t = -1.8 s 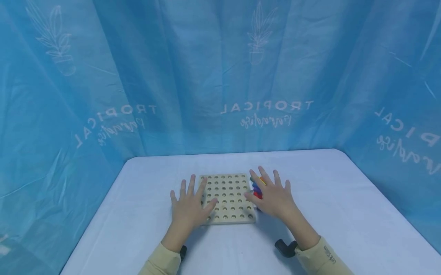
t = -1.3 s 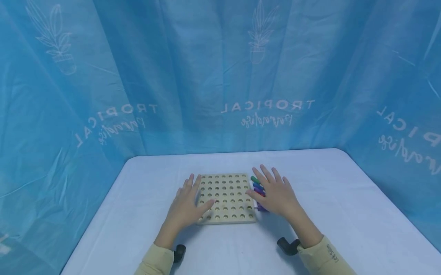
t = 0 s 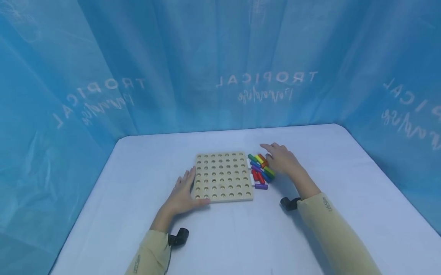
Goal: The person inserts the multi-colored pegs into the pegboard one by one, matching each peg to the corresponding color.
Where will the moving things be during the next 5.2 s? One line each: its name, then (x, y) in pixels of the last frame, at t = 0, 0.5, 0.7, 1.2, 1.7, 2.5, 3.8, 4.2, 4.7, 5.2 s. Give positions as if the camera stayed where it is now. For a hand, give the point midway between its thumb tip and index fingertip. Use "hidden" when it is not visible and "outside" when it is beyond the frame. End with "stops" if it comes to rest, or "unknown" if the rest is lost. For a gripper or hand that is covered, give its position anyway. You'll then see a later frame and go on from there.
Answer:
orange peg: (261, 157) (262, 156) (260, 154) (261, 148) (256, 143) (242, 140) (234, 146) stops
right hand: (264, 151) (260, 156) (261, 156) (259, 152) (255, 145) (240, 140) (233, 148) (232, 150) (235, 145) (258, 149)

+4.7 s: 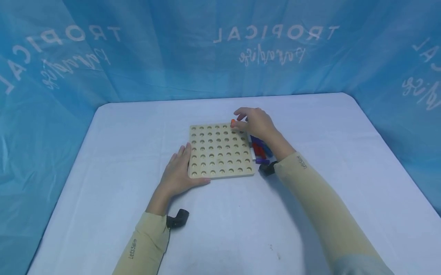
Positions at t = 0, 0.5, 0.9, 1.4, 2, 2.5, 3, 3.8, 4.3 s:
orange peg: (266, 138) (266, 138) (266, 138) (267, 137) (269, 124) (262, 114) (249, 116) (242, 120) (241, 122)
right hand: (235, 119) (261, 124) (268, 138) (268, 140) (267, 126) (261, 117) (248, 118) (240, 122) (240, 124)

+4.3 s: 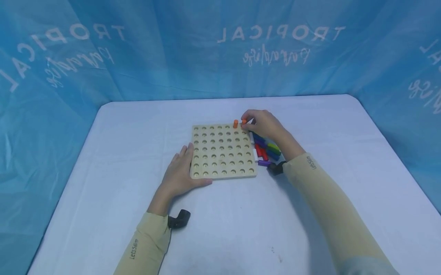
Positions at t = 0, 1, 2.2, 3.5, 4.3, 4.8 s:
yellow peg: (262, 132) (262, 132) (262, 121) (238, 127) (237, 131) (237, 131)
right hand: (243, 125) (260, 128) (261, 124) (237, 128) (236, 133) (237, 132)

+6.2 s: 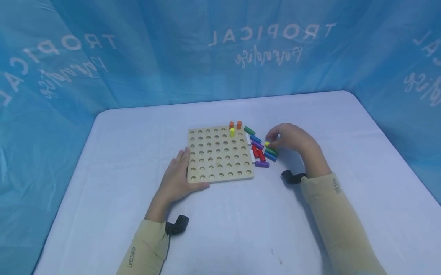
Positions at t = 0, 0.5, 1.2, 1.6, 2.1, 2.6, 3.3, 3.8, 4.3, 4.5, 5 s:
yellow peg: (269, 145) (270, 140) (268, 129) (260, 127) (244, 128) (241, 129) stops
right hand: (270, 145) (270, 142) (268, 131) (261, 128) (246, 128) (242, 130) (242, 133) (254, 120) (250, 127) stops

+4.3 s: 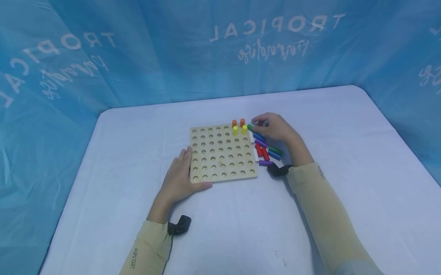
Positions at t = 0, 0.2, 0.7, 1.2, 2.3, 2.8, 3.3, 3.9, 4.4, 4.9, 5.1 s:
green peg: (252, 128) (252, 126) (255, 125) (254, 121) (237, 135) stops
right hand: (254, 125) (254, 127) (256, 127) (255, 124) (239, 139) (238, 141) (237, 141) (238, 139) (248, 131) (265, 132) (270, 138)

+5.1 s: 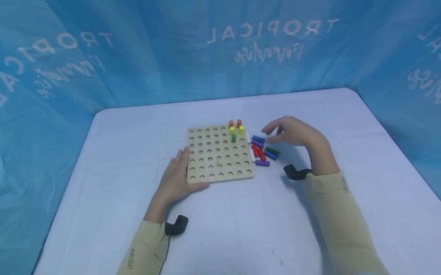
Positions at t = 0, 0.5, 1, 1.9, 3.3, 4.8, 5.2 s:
green peg: (272, 150) (272, 150) (272, 146) (262, 136) (242, 136) stops
right hand: (267, 139) (274, 149) (272, 151) (263, 141) (243, 139) (251, 131) (259, 135)

